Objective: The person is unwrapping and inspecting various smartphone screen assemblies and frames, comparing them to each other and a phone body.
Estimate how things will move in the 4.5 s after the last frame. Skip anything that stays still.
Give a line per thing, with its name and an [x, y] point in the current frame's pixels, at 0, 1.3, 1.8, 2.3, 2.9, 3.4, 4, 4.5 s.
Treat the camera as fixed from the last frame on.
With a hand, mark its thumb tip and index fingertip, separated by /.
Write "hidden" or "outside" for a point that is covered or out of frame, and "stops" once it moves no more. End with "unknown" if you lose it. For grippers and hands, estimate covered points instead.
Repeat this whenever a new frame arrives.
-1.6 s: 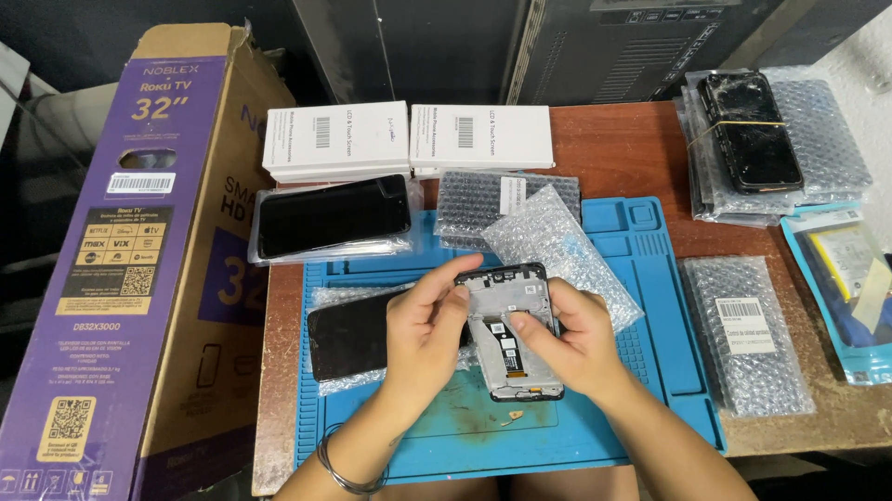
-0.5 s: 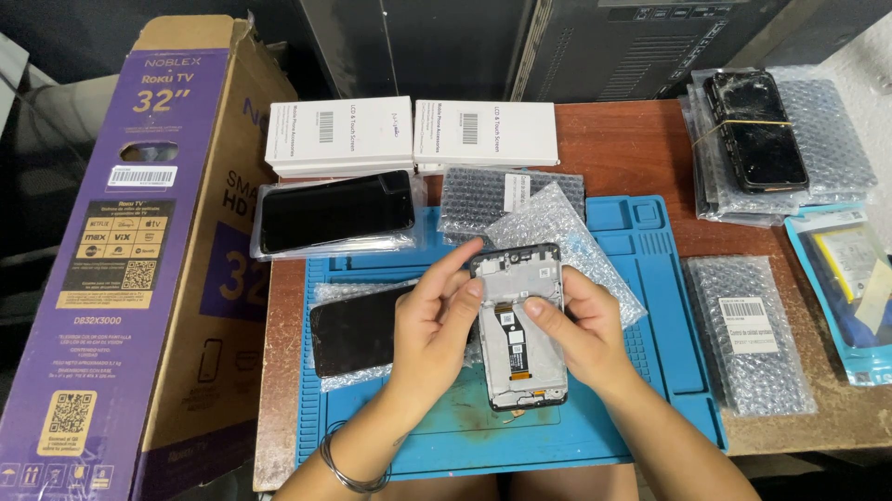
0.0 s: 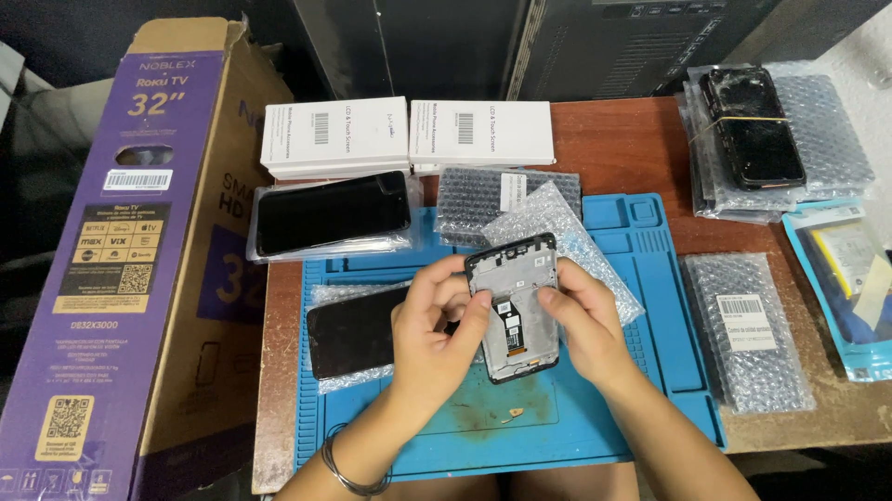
cracked phone screen with grey metal back: [514, 308] [494, 325] [493, 321] [505, 322] [493, 324] [495, 322] [552, 334] [522, 444]
left hand: [481, 299]/[468, 262] [486, 303]/[467, 265] [498, 303]/[471, 269] [482, 303]/[469, 278] [510, 305]/[474, 274] [510, 313]/[487, 281] [394, 316]/[453, 255] [372, 395]/[486, 310]
right hand: [545, 291]/[524, 282] [511, 313]/[498, 295] [511, 316]/[501, 291] [523, 310]/[513, 285] [515, 320]/[512, 296] [530, 325]/[529, 307] [581, 360]/[589, 339] [592, 495]/[569, 462]

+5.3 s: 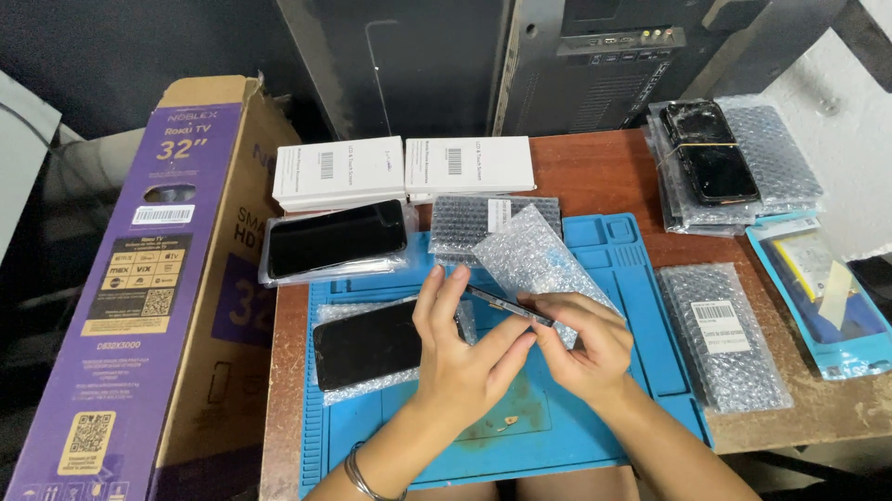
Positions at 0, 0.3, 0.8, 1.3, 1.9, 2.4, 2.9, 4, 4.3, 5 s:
cracked phone screen with grey metal back: [507, 308] [504, 311] [517, 299] [507, 313] [527, 306] [532, 304] [506, 324] [503, 332] stops
left hand: [530, 327]/[528, 317] [529, 336]/[519, 327] [509, 331]/[527, 318] [529, 340]/[513, 332] [502, 329]/[512, 325] [494, 319]/[481, 305] [480, 308]/[482, 280] [484, 310]/[492, 296] stops
right hand: [533, 315]/[541, 306] [535, 319]/[536, 303] [535, 314]/[547, 307] [528, 322]/[533, 313] [542, 322]/[556, 306] [549, 318]/[560, 294] [519, 341]/[531, 309] [523, 332]/[524, 301] stops

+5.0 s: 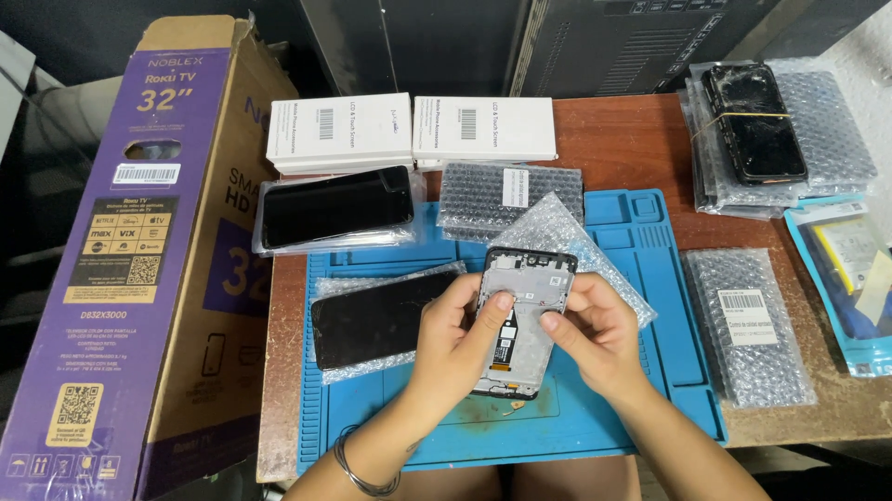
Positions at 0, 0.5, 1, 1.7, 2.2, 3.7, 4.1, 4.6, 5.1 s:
cracked phone screen with grey metal back: [521, 321] [523, 322] [524, 323] [524, 322] [515, 279] [450, 249] [373, 235] [425, 233] [448, 247]
clear bubble wrap sleeve: [576, 256] [576, 256] [576, 256] [576, 256] [576, 256] [602, 254] [524, 346] [540, 335] [533, 352]
left hand: [503, 299]/[509, 282] [503, 300]/[509, 283] [503, 301]/[509, 284] [504, 301]/[509, 286] [532, 334]/[493, 248] [467, 291]/[457, 244] [413, 278]/[394, 236] [431, 281]/[429, 238] [455, 285]/[453, 249]
right hand: [542, 316]/[543, 287] [543, 317]/[544, 286] [544, 317]/[544, 286] [545, 318]/[547, 286] [583, 360]/[534, 314] [597, 258]/[605, 236] [531, 351]/[522, 331] [542, 321]/[540, 317] [532, 322]/[530, 322]

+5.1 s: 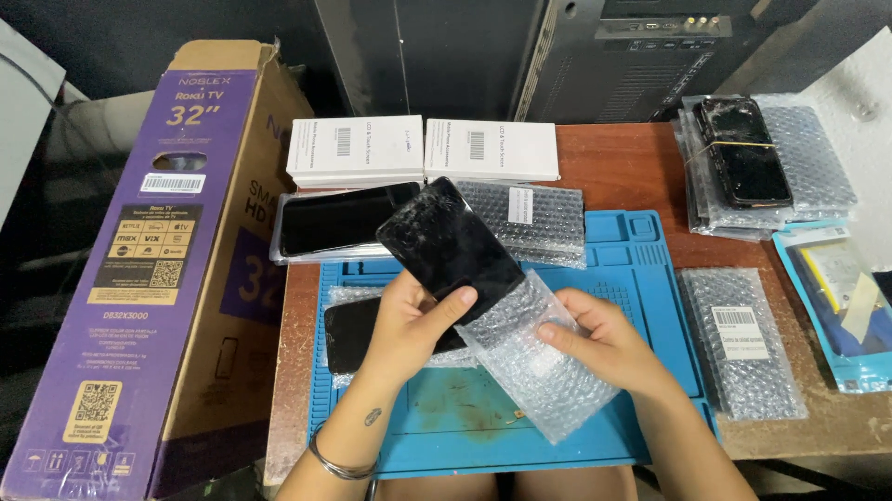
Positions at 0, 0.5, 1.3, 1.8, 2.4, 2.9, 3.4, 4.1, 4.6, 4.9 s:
cracked phone screen with grey metal back: [460, 257] [485, 269] [519, 314] [533, 330] [535, 341] hidden hidden hidden hidden hidden
clear bubble wrap sleeve: [539, 355] [535, 358] [533, 392] [538, 375] [535, 357] [535, 353] [636, 299] [747, 330] [765, 340] [765, 340]
bubble wrap sleeve with white label: [519, 216] [519, 216] [519, 216] [519, 216] [519, 216] [519, 216] [519, 216] [519, 216] [515, 218] [532, 236]
left hand: [466, 293]/[464, 259] [465, 283]/[466, 242] [521, 347]/[476, 236] [503, 335]/[498, 265] [503, 311]/[509, 280] [492, 299]/[503, 297] [470, 274]/[464, 251] [474, 289]/[479, 285] [477, 287]/[479, 280] [508, 289]/[476, 210]
right hand: [538, 329]/[536, 329] [534, 338]/[525, 323] [525, 350]/[517, 342] [545, 325]/[534, 316] [562, 301]/[548, 293] [559, 303]/[544, 283] [654, 324]/[680, 266] [728, 328]/[807, 303] [539, 237]/[580, 182] [583, 237]/[600, 192]

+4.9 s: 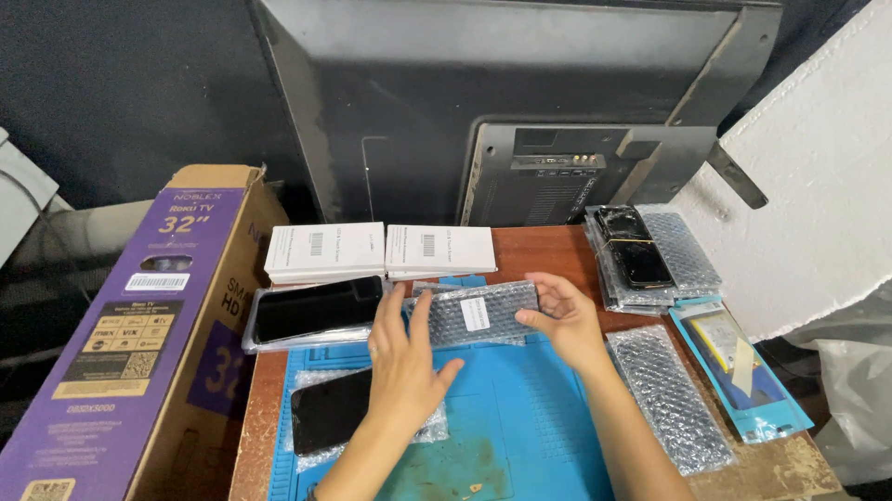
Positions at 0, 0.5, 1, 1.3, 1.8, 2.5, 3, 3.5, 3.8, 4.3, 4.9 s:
bubble wrap sleeve with white label: [474, 315] [493, 314] [505, 311] [522, 332] [501, 401] [478, 409] stops
cracked phone screen with copper-patched back: hidden hidden [517, 310] [538, 321] [604, 298] [528, 301] [457, 338] [453, 315] [454, 314] [454, 305] [447, 298]
left hand: [459, 363]/[429, 295] [469, 357]/[451, 296] [471, 367]/[454, 295] [489, 380]/[474, 339] [448, 433]/[462, 393] [453, 344]/[456, 332] [384, 303]/[391, 294] [407, 320]/[396, 291] [409, 323]/[396, 289] [420, 327]/[399, 285] [419, 328]/[388, 285]
right hand: [517, 316]/[526, 280] [543, 300]/[546, 286] [553, 287]/[558, 275] [582, 273]/[585, 265] [666, 263]/[666, 264] [589, 278]/[592, 271] [513, 402]/[490, 350] [496, 390]/[480, 342] [501, 393]/[484, 343] [501, 385]/[483, 330] [510, 367]/[493, 319]

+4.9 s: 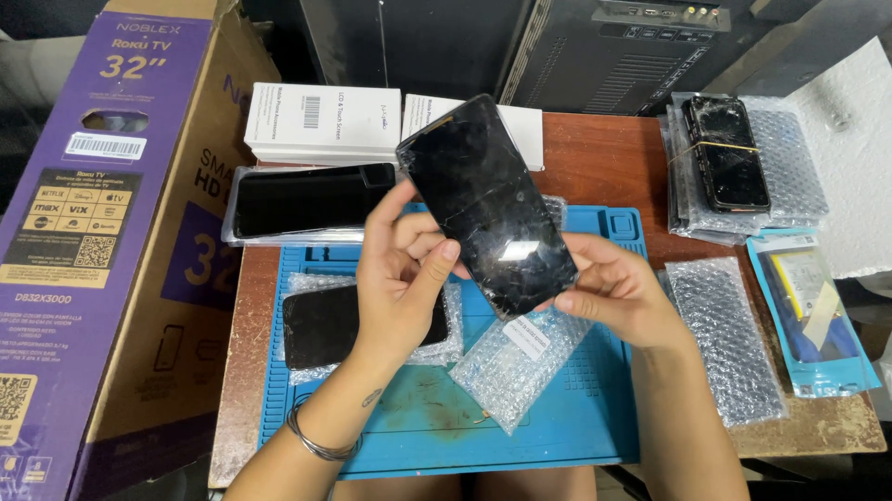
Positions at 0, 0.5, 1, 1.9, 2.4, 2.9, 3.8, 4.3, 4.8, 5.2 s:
cracked phone screen with copper-patched back: [488, 207] [564, 290] [550, 276] [531, 245] [521, 237] [524, 234] [462, 274] [479, 270] [480, 270] [487, 271]
left hand: [447, 247]/[407, 183] [472, 257]/[472, 224] [507, 299]/[514, 283] [482, 280]/[490, 258] [477, 264]/[488, 240] [468, 260]/[482, 236] [468, 251]/[489, 213] [441, 214]/[520, 234] [441, 226]/[518, 241] [463, 243]/[505, 270]
right hand: [558, 304]/[544, 240] [636, 223]/[631, 206] [622, 235]/[597, 210] [576, 251]/[557, 226] [568, 239]/[558, 262] [573, 246]/[563, 263] [487, 316]/[471, 294] [498, 319]/[487, 291] [477, 325]/[468, 275] [473, 325]/[471, 267]

